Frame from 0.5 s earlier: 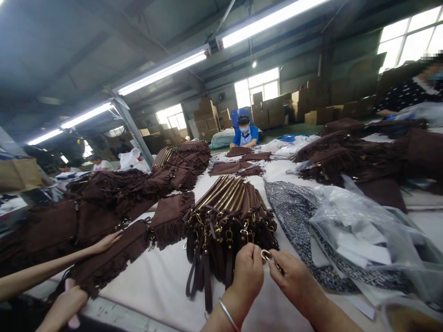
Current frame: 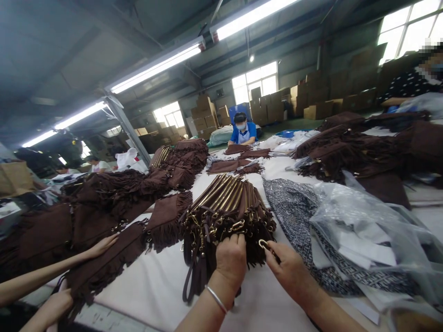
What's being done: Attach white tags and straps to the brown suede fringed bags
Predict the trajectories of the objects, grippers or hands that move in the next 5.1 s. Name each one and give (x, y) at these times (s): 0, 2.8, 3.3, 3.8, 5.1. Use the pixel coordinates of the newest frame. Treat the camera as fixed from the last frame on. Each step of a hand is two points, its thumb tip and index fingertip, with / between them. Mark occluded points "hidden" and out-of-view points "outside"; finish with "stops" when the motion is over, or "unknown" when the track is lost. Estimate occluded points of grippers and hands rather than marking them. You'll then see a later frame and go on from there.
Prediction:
brown wrist strap with gold clasp: hidden (161, 271) (160, 266) (154, 331) (265, 285)
left hand: (240, 244)/(243, 242) (159, 271)/(159, 275) (171, 274)/(176, 270) (163, 300)/(166, 306) (267, 264)/(262, 278)

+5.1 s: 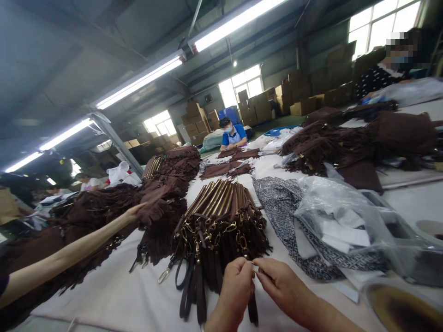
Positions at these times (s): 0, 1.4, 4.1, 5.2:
brown wrist strap with gold clasp: (252, 281) (284, 261) hidden hidden
brown wrist strap with gold clasp: hidden hidden outside (288, 254)
left hand: (253, 261)/(250, 275) (251, 233)/(249, 235) outside (256, 237)/(256, 236)
right hand: (257, 271)/(255, 279) (273, 255)/(267, 248) unknown

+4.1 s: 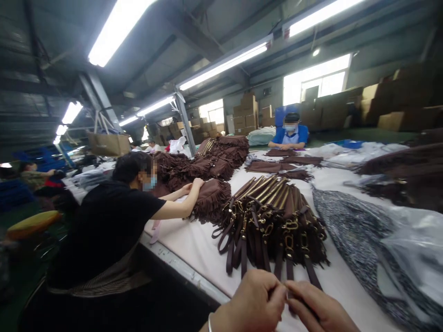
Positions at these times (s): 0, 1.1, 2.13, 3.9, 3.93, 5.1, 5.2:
brown wrist strap with gold clasp: (293, 300) (361, 271) (318, 220) hidden hidden hidden hidden
brown wrist strap with gold clasp: hidden hidden hidden (310, 264) (314, 265) (343, 256) (346, 255)
left hand: (283, 289)/(280, 311) (319, 239)/(316, 237) (307, 219)/(308, 223) unknown

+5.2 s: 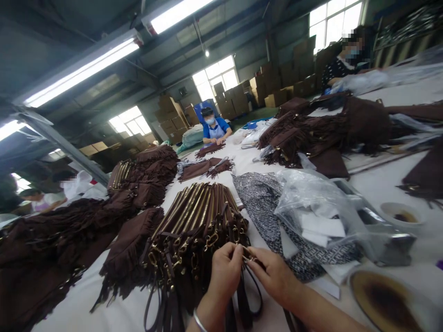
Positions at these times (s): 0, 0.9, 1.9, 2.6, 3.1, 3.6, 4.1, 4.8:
brown wrist strap with gold clasp: (255, 262) (266, 256) (259, 272) (244, 278) hidden hidden hidden hidden
brown wrist strap with gold clasp: hidden hidden hidden (133, 325) outside outside (282, 269) (281, 271)
left hand: (241, 246)/(243, 260) (240, 232)/(239, 237) (221, 279)/(223, 272) (135, 328)/(136, 331) outside (228, 304)/(227, 330) (264, 258)/(257, 258) (248, 231)/(242, 236)
right hand: (249, 260)/(248, 266) (250, 232)/(249, 237) (258, 280)/(250, 268) unknown

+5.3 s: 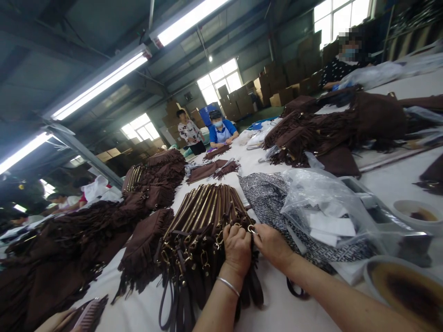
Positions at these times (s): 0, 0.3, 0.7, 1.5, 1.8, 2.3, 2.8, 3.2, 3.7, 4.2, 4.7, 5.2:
brown wrist strap with gold clasp: (280, 263) (265, 253) (257, 274) hidden hidden hidden hidden hidden hidden hidden hidden hidden
stack of brown suede fringed bags: (206, 231) (206, 231) (206, 231) (204, 231) (201, 235) (211, 241) (195, 229) (196, 226) (195, 241) (191, 259) stops
left hand: (251, 236)/(251, 241) (247, 235)/(249, 240) (249, 234)/(251, 232) (236, 245)/(236, 244) (253, 260)/(254, 257) (146, 275)/(140, 268) (157, 260)/(153, 244) (160, 238)/(163, 235) (204, 270)/(207, 266) (176, 285)/(182, 273) (169, 300)/(176, 293) (181, 287)/(183, 255)
right hand: (257, 232)/(255, 237) (256, 234)/(252, 239) (254, 266)/(242, 257) (248, 223)/(250, 227) (245, 225)/(246, 229) (252, 238)/(251, 231) (148, 265)/(143, 245) (173, 240)/(176, 234) (226, 276)/(212, 263) (201, 282)/(201, 279) (178, 264)/(181, 255) (203, 248)/(205, 257)

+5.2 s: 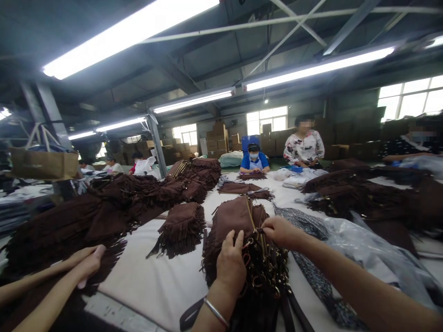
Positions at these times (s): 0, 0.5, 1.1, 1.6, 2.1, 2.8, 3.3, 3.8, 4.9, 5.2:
stack of brown suede fringed bags: (244, 240) (246, 241) (254, 240) (253, 235) (251, 236) (250, 233) (249, 233) (243, 238) stops
small white tag: hidden hidden hidden hidden hidden (371, 268) (331, 259) (281, 272) (285, 292) (285, 293)
left hand: (235, 254)/(241, 232) (234, 271)/(240, 248) (269, 255)/(273, 254) (275, 253)/(270, 252) (272, 253)/(269, 253) (276, 254)/(272, 254) (273, 253)/(274, 257) (277, 266)/(273, 276) (274, 259)/(267, 275) (274, 259)/(268, 274)
right hand: (266, 231)/(264, 239) (267, 260)/(269, 272) (292, 294)/(286, 288) outside outside (369, 280)/(365, 281) (332, 258)/(331, 270) (283, 258)/(279, 274) (289, 295)/(296, 311) (288, 296)/(296, 312)

